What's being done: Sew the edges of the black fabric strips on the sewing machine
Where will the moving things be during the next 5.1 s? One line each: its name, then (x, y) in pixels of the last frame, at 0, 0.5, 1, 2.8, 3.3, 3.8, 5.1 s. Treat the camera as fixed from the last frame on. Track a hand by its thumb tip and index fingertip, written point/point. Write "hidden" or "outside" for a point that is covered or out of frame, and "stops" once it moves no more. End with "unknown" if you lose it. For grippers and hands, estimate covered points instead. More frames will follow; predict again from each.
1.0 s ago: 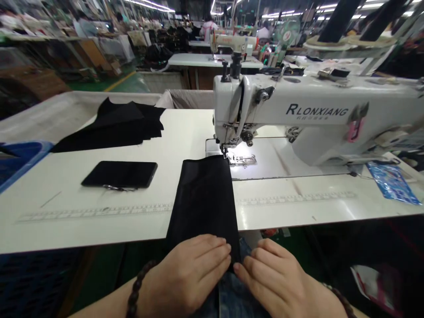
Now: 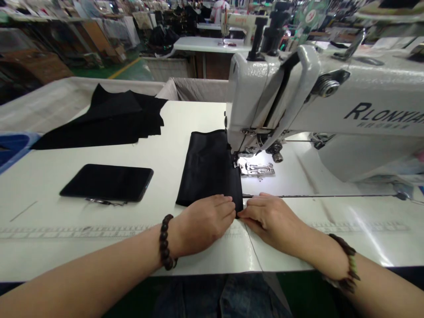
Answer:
black fabric piece: (209, 170) (209, 153) (208, 140) (214, 117) stops
stack of black fabric pieces: (111, 118) (111, 118) (111, 118) (111, 115) (117, 120) (124, 125) (141, 151)
left hand: (234, 216)/(236, 215) (225, 186)/(233, 184) (225, 173)/(231, 171) (131, 133)/(128, 127) unknown
right hand: (242, 216)/(242, 223) (239, 186)/(238, 191) (238, 181)/(236, 179) unknown

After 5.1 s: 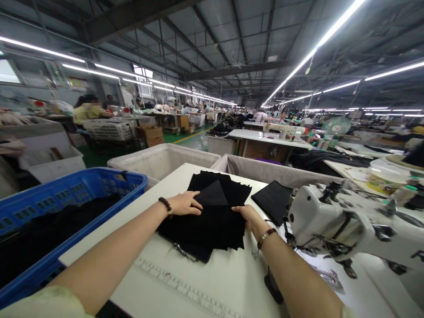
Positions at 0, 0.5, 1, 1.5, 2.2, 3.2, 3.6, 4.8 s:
stack of black fabric pieces: (212, 212) (206, 203) (217, 268) hidden hidden outside outside hidden
left hand: (199, 212)/(202, 208) (187, 185)/(187, 181) outside/(262, 261) outside outside outside outside unknown
right hand: (233, 201)/(231, 202) (230, 183)/(229, 182) unknown

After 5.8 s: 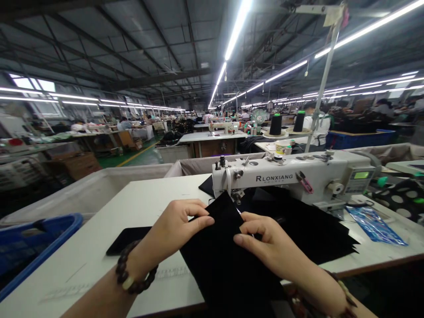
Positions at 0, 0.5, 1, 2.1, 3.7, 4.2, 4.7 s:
black fabric piece: (225, 261) (212, 242) (212, 238) (173, 251) (215, 266) (211, 252) (212, 260)
left hand: (215, 218)/(213, 229) (208, 200)/(208, 204) (206, 188)/(203, 195) (167, 224)/(176, 223) (221, 213)/(223, 216) outside/(237, 286) (220, 304)/(230, 306)
right hand: (233, 233)/(250, 251) (226, 212)/(244, 223) (221, 209)/(227, 220) (205, 274)/(172, 273) (231, 228)/(228, 231) (248, 302)/(234, 310) outside

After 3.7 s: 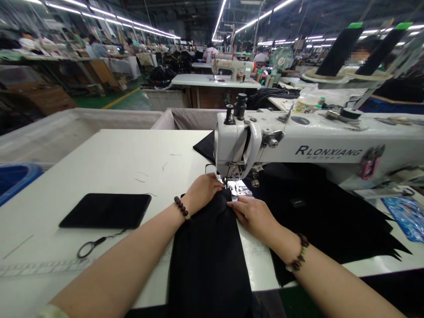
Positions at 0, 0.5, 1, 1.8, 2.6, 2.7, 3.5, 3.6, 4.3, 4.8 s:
black fabric piece: (208, 252) (205, 245) (206, 268) (208, 261) (208, 261) (208, 265) (204, 220) (204, 213) (202, 180) (203, 168)
left hand: (221, 187)/(223, 189) outside/(240, 301) outside outside outside outside (232, 288)/(232, 291) (231, 275)/(231, 277) (225, 213)/(225, 214) (216, 200)/(223, 195)
right hand: (233, 209)/(229, 210) outside outside outside outside outside (244, 285)/(248, 300) (241, 270)/(245, 284) (229, 211)/(235, 218) (233, 205)/(228, 199)

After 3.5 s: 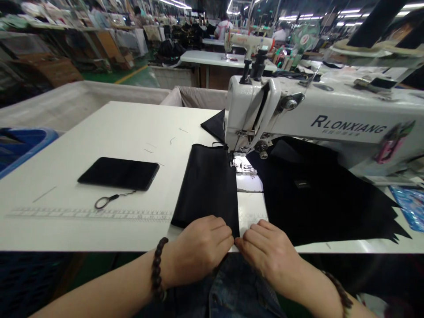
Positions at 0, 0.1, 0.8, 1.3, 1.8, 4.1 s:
black fabric piece: (208, 187) (209, 182) (209, 153) (209, 142) (208, 137) hidden
left hand: (231, 243)/(230, 247) (230, 234)/(229, 237) (229, 185)/(228, 187) (220, 174)/(228, 171) (221, 169)/(227, 165) (272, 246)/(278, 239)
right hand: (242, 242)/(244, 255) (240, 231)/(243, 244) (233, 183)/(238, 191) (237, 180)/(232, 174) (239, 182)/(232, 175) (298, 229)/(292, 231)

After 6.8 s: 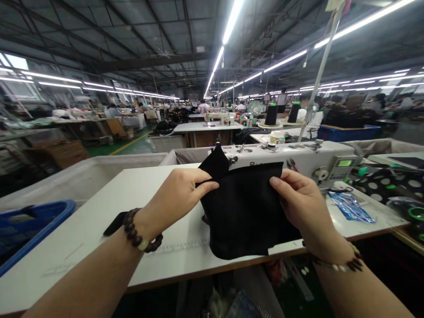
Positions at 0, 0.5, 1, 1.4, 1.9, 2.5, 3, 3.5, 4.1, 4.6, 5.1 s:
black fabric piece: (246, 208) (287, 243) (228, 237) (225, 235) (231, 239) (227, 240) (221, 241) (178, 252) (204, 248) (206, 246) (207, 244)
left hand: (218, 184)/(214, 189) (237, 183)/(237, 194) (218, 193)/(217, 200) (216, 205)/(209, 222) (215, 213)/(218, 209) (219, 192)/(217, 196) (215, 192)/(210, 193) (184, 221)/(188, 224) (215, 202)/(218, 204) stops

